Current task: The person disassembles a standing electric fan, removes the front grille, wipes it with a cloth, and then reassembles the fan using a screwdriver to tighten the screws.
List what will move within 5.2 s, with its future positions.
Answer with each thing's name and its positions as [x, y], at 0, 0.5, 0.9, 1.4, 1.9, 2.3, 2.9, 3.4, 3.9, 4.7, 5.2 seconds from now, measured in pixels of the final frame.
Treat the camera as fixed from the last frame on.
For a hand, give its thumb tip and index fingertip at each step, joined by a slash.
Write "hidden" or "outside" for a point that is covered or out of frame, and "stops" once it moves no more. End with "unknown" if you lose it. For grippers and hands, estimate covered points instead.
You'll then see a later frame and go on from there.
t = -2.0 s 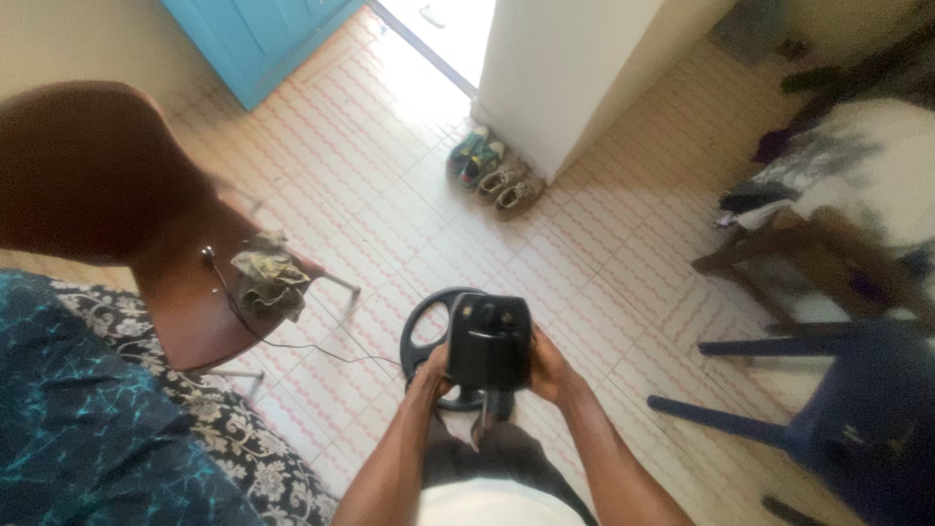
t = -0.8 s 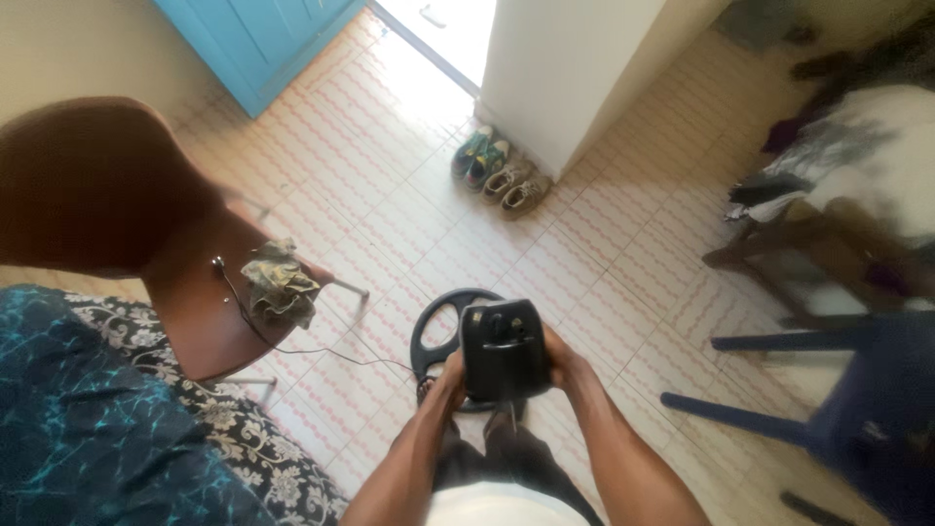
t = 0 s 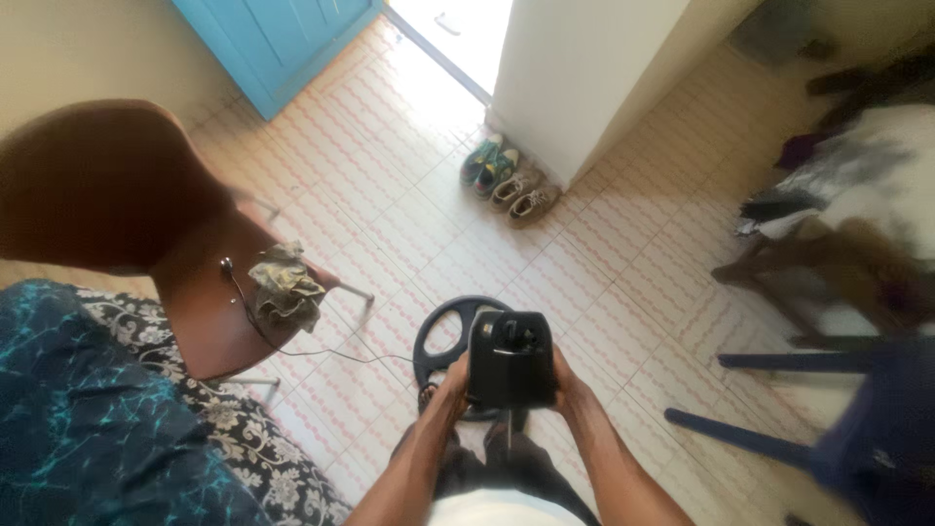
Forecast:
black standing fan with motor head and round base: [510, 362] [499, 361] [500, 360] [493, 351] [488, 358] [482, 371] [484, 361] [488, 360] [488, 365] [500, 350] [500, 350]
left hand: [488, 340]/[504, 348] [491, 342]/[507, 348] [488, 336]/[505, 337] [488, 350]/[503, 357] [481, 354]/[496, 364] [476, 352]/[495, 351] [478, 355]/[494, 366] [464, 358]/[471, 361] [459, 362]/[471, 366] [497, 421]/[491, 419] [529, 514]/[519, 508]
right hand: [528, 331]/[510, 348] [525, 331]/[502, 345] [523, 327]/[500, 344] [507, 326]/[494, 346] [512, 333]/[496, 344] [490, 351]/[521, 308] [480, 338]/[521, 306] [487, 338]/[531, 311] [497, 335]/[529, 312] [613, 454]/[614, 456] outside

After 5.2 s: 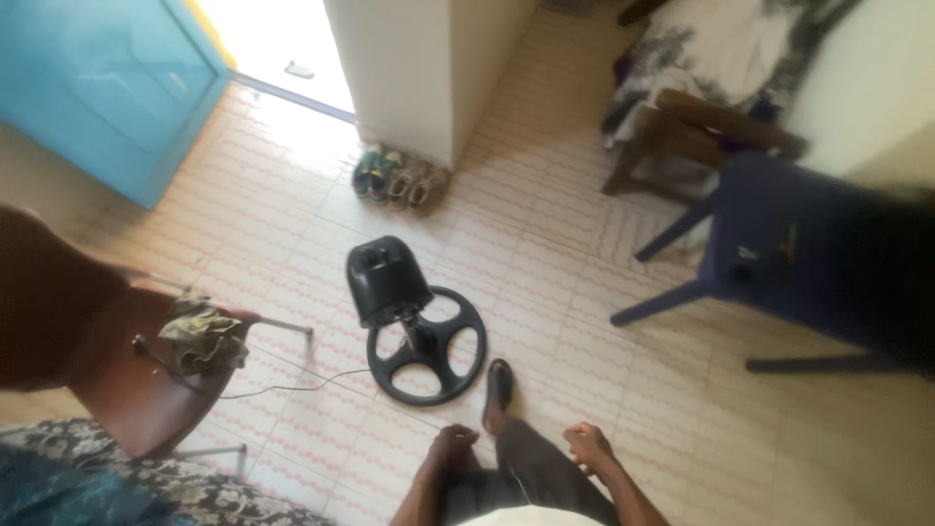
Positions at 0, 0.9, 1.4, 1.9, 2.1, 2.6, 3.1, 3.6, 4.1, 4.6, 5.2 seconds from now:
black and yellow handled screwdriver: hidden [753, 255] [753, 255] [753, 255] [753, 255] [753, 255] [753, 255] [747, 265] [705, 276] [660, 329] [557, 383]
small silver screw: hidden hidden hidden hidden [731, 246] hidden hidden hidden [708, 242] [641, 301] [538, 398]
left hand: [480, 426]/[474, 428] [708, 382]/[698, 381] [721, 311]/[713, 309] [703, 242]/[697, 245] [702, 241]/[697, 244] [717, 233]/[719, 233] [734, 234]/[728, 236] [704, 242]/[696, 249] [710, 242]/[705, 243] [644, 300]/[642, 298] [540, 400]/[543, 395]
right hand: [561, 428]/[565, 430] [736, 397]/[727, 400] [734, 312]/[729, 313] [734, 250]/[737, 246] [735, 247]/[734, 244] [743, 248]/[738, 256] [740, 232]/[734, 246] [762, 261]/[771, 263] [736, 275]/[728, 279] [690, 338]/[690, 342] [579, 407]/[579, 406]

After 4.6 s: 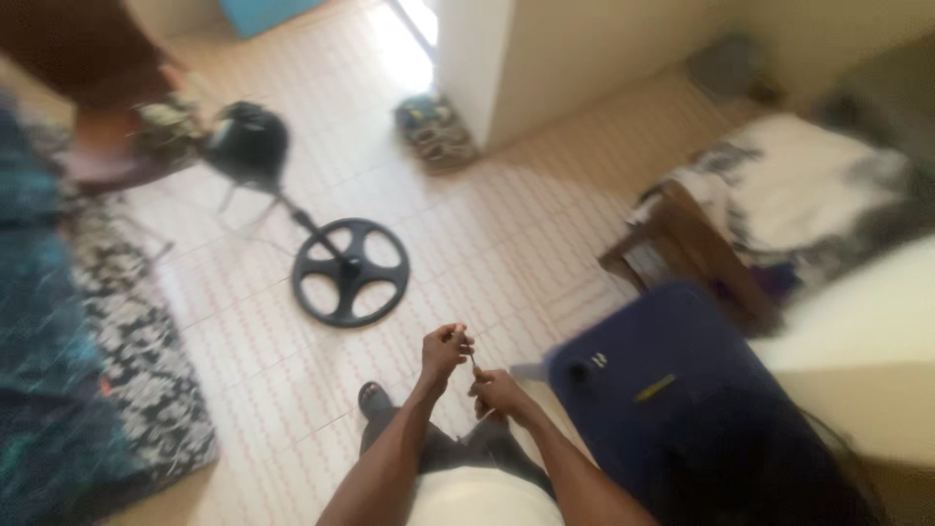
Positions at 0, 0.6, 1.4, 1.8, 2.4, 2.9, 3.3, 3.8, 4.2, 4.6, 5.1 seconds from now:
black and yellow handled screwdriver: [476, 374] [359, 347] [249, 270] [231, 233] [197, 186] [182, 166] [166, 132] [200, 139] [204, 152] [201, 148] [197, 142]
small silver screw: hidden hidden hidden [124, 121] [124, 121] [124, 121] [124, 121] [149, 137] [166, 148] [155, 139] [155, 140]
small silver screw: [460, 329] [311, 333] hidden hidden hidden hidden [122, 124] [171, 125] [180, 136] hidden hidden
left hand: [460, 328]/[466, 328] [308, 333]/[319, 335] [193, 274]/[197, 278] [165, 215]/[164, 223] [123, 166]/[126, 167] [90, 131]/[96, 137] [81, 90]/[87, 94] [132, 116]/[131, 115] [160, 141]/[162, 142] [147, 133]/[148, 132] [149, 132]/[156, 133]
right hand: [473, 390]/[473, 394] [338, 367]/[344, 370] [225, 280]/[234, 285] [205, 237]/[216, 240] [160, 181]/[167, 191] [135, 157]/[137, 165] [126, 118]/[125, 128] [169, 123]/[171, 131] [179, 134]/[179, 140] [154, 120]/[150, 127] [161, 119]/[154, 127]

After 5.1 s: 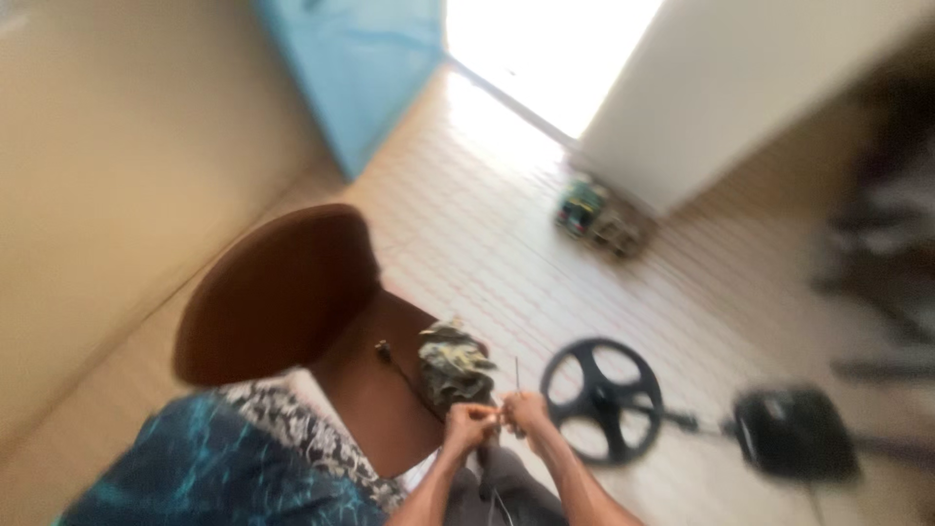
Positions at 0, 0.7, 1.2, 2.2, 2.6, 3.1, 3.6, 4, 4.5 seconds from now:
black standing fan with motor head and round base: [760, 430] [760, 430] [760, 430] [775, 433] [780, 438] [800, 431] [823, 424] stops
black and yellow handled screwdriver: [517, 387] [631, 507] outside outside outside [917, 470] [904, 453] [886, 419] [892, 420]
small silver screw: [492, 415] [608, 492] outside hidden hidden hidden hidden hidden hidden
left hand: [496, 414]/[494, 408] [614, 496]/[611, 496] outside [797, 452]/[793, 470] [781, 425]/[772, 431] [775, 466]/[761, 462] [809, 495]/[790, 490] [847, 479]/[834, 482] [917, 447]/[894, 439]
right hand: [503, 393]/[501, 406] [613, 502]/[603, 495] outside outside outside [904, 474]/[892, 478] [889, 454]/[883, 459] [883, 430]/[878, 437] [895, 436]/[897, 445]

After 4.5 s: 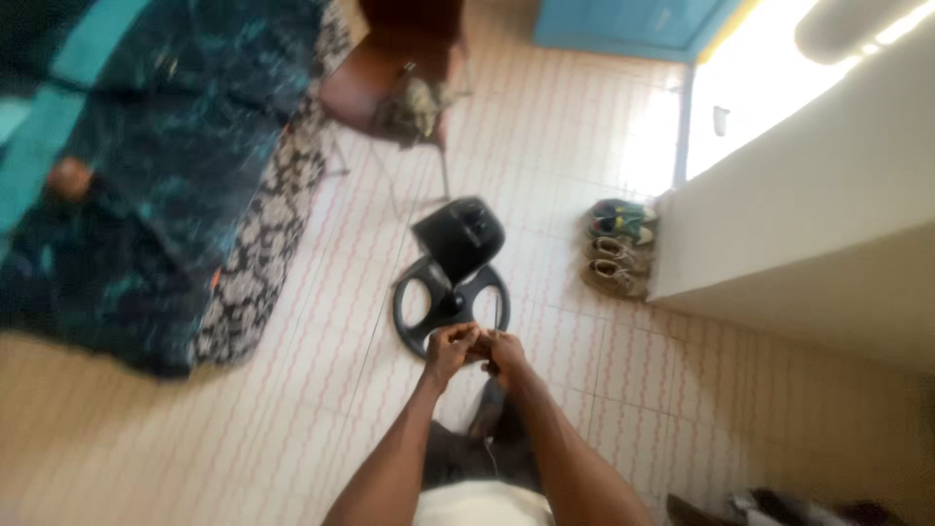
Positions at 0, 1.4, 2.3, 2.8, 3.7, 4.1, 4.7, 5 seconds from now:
black and yellow handled screwdriver: [495, 327] [490, 279] [504, 290] [504, 286] [502, 298] [518, 296] [518, 293] [508, 286]
left hand: [477, 329]/[479, 325] [475, 290]/[472, 282] [486, 302]/[478, 296] [479, 297]/[474, 281] [486, 301]/[477, 294] [513, 306]/[510, 300] [496, 301]/[495, 296] [482, 294]/[476, 289]
right hand: [482, 331]/[476, 337] [479, 289]/[472, 290] [494, 294]/[487, 297] [492, 287]/[488, 293] [495, 277]/[486, 283] [512, 287]/[500, 286] [500, 298]/[496, 300] [491, 287]/[486, 290]

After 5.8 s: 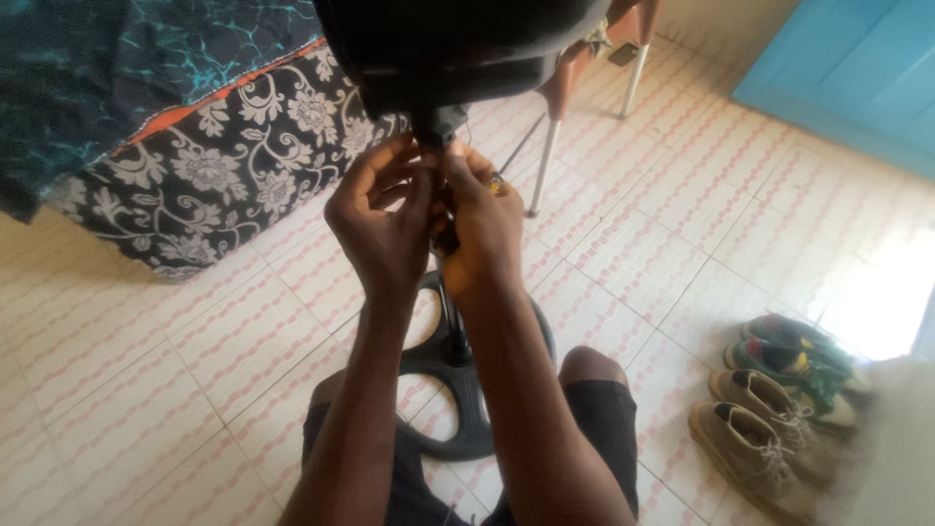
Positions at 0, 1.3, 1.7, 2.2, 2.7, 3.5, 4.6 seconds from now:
black standing fan with motor head and round base: [446, 70] [432, 75] [438, 65] [422, 52] [420, 51] [398, 73] [409, 78]
black and yellow handled screwdriver: [497, 183] [522, 287] [525, 262] [517, 195] [506, 160] [501, 176] [452, 199]
left hand: [428, 157]/[413, 139] [430, 150]/[387, 117] [426, 148]/[381, 117] [417, 137]/[367, 107] [424, 139]/[380, 116] [411, 143]/[373, 104] [425, 147]/[382, 112]
right hand: [460, 155]/[439, 162] [507, 261]/[498, 248] [510, 240]/[499, 232] [488, 181]/[483, 162] [454, 153]/[446, 136] [443, 168]/[439, 155] [419, 155]/[419, 146]

